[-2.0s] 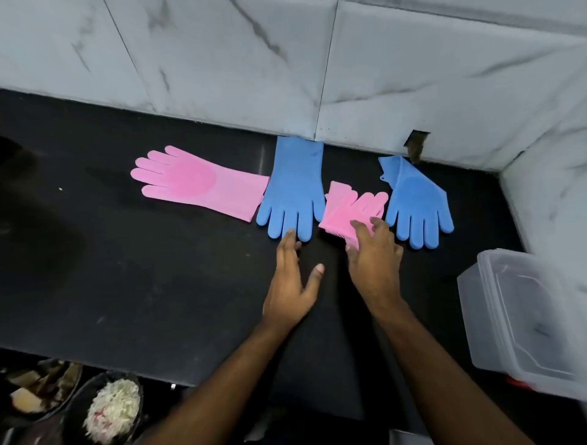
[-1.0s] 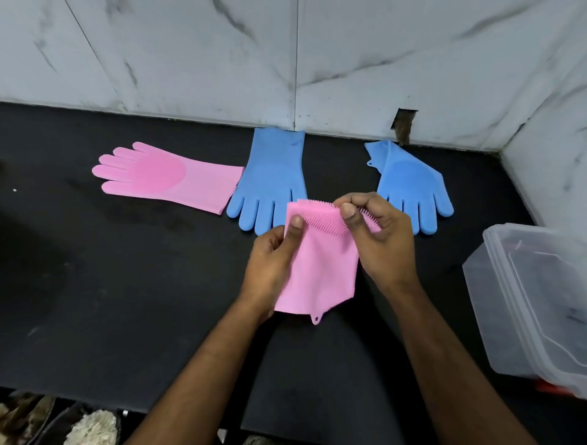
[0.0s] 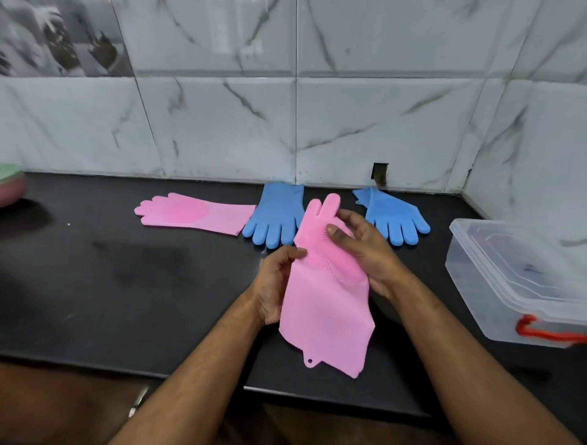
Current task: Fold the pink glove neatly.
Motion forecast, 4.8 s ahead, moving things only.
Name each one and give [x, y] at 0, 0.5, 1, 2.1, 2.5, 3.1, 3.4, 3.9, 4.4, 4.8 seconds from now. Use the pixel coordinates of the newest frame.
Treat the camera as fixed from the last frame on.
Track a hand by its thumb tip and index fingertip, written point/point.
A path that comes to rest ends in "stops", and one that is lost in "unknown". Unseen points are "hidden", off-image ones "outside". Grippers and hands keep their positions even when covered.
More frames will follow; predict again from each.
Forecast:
pink silicone glove: [326, 289] [321, 311] [305, 301] stops
pink silicone glove: [194, 214] [194, 214] [194, 214] [194, 237] [226, 277] [256, 303] [267, 302] [297, 292] [275, 271] [274, 280]
left hand: [308, 254]/[329, 255] [293, 249]/[289, 276] [237, 239]/[243, 241] [150, 229]/[182, 221] [168, 224]/[212, 223] [249, 225]/[276, 232] [261, 217]/[293, 227] [298, 247]/[299, 229] [257, 235]/[278, 233] [234, 225]/[271, 221]
right hand: [326, 228]/[329, 213] [320, 259]/[325, 233] [259, 250]/[259, 246] [197, 223]/[195, 231] [220, 222]/[209, 249] [256, 232]/[264, 226] [289, 228]/[289, 230] [301, 203]/[297, 212] [307, 198]/[309, 198] [278, 206]/[261, 212]

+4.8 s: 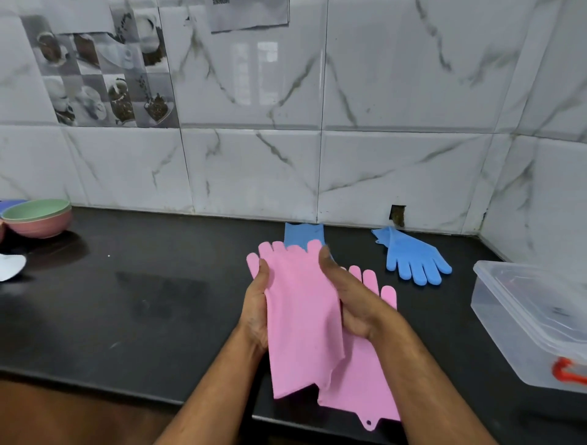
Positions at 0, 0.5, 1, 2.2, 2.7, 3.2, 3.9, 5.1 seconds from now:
pink silicone glove: [362, 362] [368, 352] [374, 344] [365, 342] [365, 344] [368, 352] stops
pink silicone glove: [303, 317] [350, 347] [365, 341] [361, 339] [361, 335] [364, 338] [365, 340] [366, 345]
left hand: [272, 262]/[305, 258] [332, 306]/[334, 281] [347, 283]/[339, 262] [334, 278]/[331, 264] [331, 289]/[321, 275] [336, 338]/[333, 319] [338, 347]/[340, 341] [333, 408]/[332, 399]
right hand: [319, 246]/[300, 251] [361, 330]/[359, 290] [378, 332]/[389, 276] [380, 321]/[392, 289] [389, 318]/[398, 298] [393, 347]/[401, 333] [398, 373]/[399, 354] [413, 417]/[418, 425]

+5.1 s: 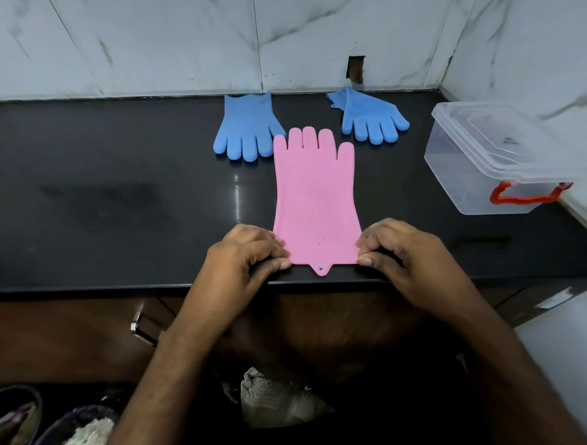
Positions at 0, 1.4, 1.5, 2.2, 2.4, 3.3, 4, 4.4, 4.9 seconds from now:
pink silicone glove: [316, 202] [324, 205] [323, 203] [327, 199] [322, 194] [321, 199] [316, 197] stops
left hand: [287, 263]/[285, 257] [308, 228]/[285, 260] [311, 220]/[284, 253] [297, 174]/[293, 208] [293, 167]/[296, 201] [286, 169]/[279, 197] [279, 159]/[273, 194] [299, 208]/[275, 176] [295, 207]/[276, 183]
right hand: [361, 257]/[365, 262] [367, 260]/[357, 234] [371, 245]/[359, 240] [351, 206]/[350, 200] [350, 190]/[346, 195] [355, 186]/[358, 182] [348, 192]/[353, 175] [351, 195]/[353, 180] [349, 191]/[348, 188]

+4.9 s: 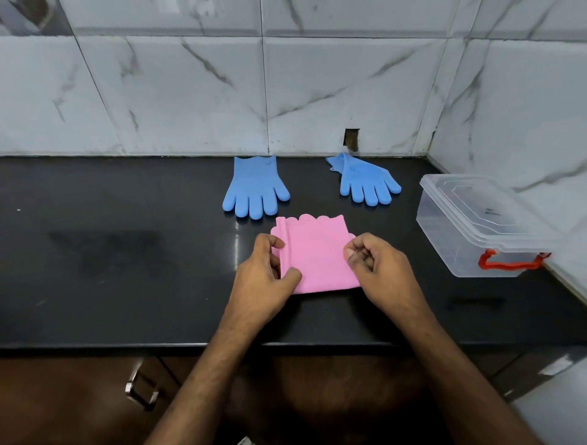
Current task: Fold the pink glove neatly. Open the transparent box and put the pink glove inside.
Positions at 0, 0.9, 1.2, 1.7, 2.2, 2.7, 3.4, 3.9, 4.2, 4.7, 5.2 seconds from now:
pink silicone glove: [315, 255] [320, 258] [325, 242] [323, 237] [333, 236] [328, 238] stops
pink silicone glove: [315, 253] [320, 256] [325, 240] [323, 235] [333, 234] [328, 236] stops
transparent box with red handles: [482, 235] [482, 235] [482, 235] [482, 235] [482, 235] [482, 235] [482, 235] [477, 240] [477, 236] [477, 241] [478, 247]
left hand: [298, 266]/[281, 243] [302, 228]/[298, 232] [306, 210]/[304, 217] [301, 198]/[293, 210] [309, 207]/[305, 210] [403, 233]/[400, 219] [435, 186]/[405, 174] [425, 171]/[410, 175] [439, 176]/[434, 182] [423, 163]/[442, 186] [433, 175]/[431, 201]
right hand: [348, 251]/[347, 249] [321, 228]/[326, 223] [332, 208]/[333, 207] [333, 196]/[335, 201] [361, 205]/[358, 204] [420, 265]/[416, 251] [477, 274]/[505, 260] [491, 262]/[502, 266] [521, 251]/[534, 255] [525, 252]/[572, 242] [535, 247]/outside

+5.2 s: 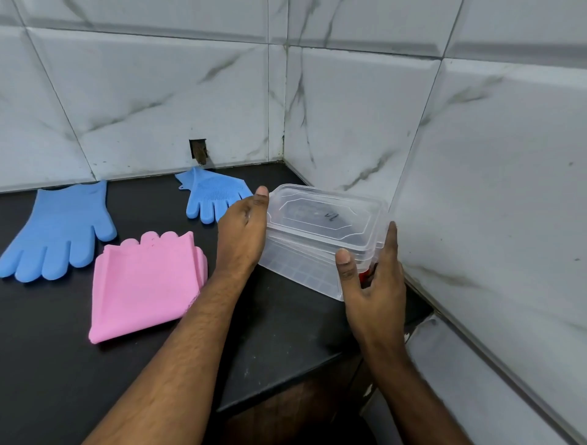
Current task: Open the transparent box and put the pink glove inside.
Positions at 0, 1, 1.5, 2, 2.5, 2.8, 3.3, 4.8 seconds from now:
pink silicone glove: [147, 286] [147, 286] [147, 286] [147, 286] [147, 286] [147, 286] [155, 284] [160, 272]
pink silicone glove: [147, 284] [147, 284] [147, 284] [147, 284] [147, 284] [147, 284] [155, 282] [160, 269]
transparent box with red handles: [310, 257] [307, 244] stops
transparent box lid: [323, 217] [243, 193] [85, 259] outside outside stops
left hand: [260, 187]/[271, 213] [124, 209]/[178, 183] outside outside outside outside [116, 278]/[77, 254] [166, 177]/[168, 188]
right hand: [346, 252]/[392, 221] [309, 210]/[308, 181] [158, 267]/[124, 236] [31, 331]/outside outside [20, 307]/[40, 297] [190, 249]/[201, 236] [181, 238]/[181, 203]

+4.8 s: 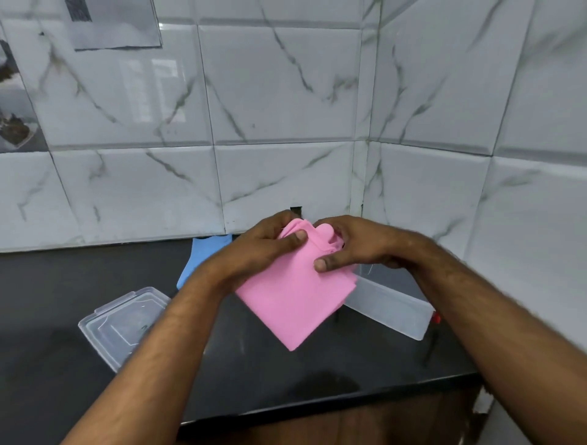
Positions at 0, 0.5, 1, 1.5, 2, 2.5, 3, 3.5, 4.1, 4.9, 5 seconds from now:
pink silicone glove: [298, 284] [359, 256] [423, 227] [388, 251] [383, 269] [378, 251] [387, 277] [388, 272] [389, 277] [386, 285] [384, 286]
pink silicone glove: [298, 283] [359, 254] [423, 225] [388, 249] [383, 268] [378, 249] [387, 275] [388, 270] [389, 275] [386, 283] [383, 284]
transparent box with red handles: [390, 298] [390, 298] [394, 293] [394, 305] [382, 311] [381, 304] [387, 312] stops
left hand: [306, 230]/[304, 237] [358, 207]/[338, 182] [357, 263]/[355, 254] [357, 265]/[351, 288] [334, 248]/[342, 251] [327, 244]/[342, 243] [351, 259]/[355, 255] [368, 278]/[358, 255] [363, 273]/[359, 260] [353, 270]/[361, 275] [355, 268]/[362, 278]
right hand: [310, 266]/[307, 247] [367, 233]/[364, 222] [440, 210]/[442, 204] [409, 238]/[408, 239] [414, 254]/[409, 252] [413, 239]/[414, 235] [419, 261]/[409, 256] [419, 259]/[416, 246] [422, 257]/[416, 235] [414, 260]/[403, 243] [413, 262]/[397, 248]

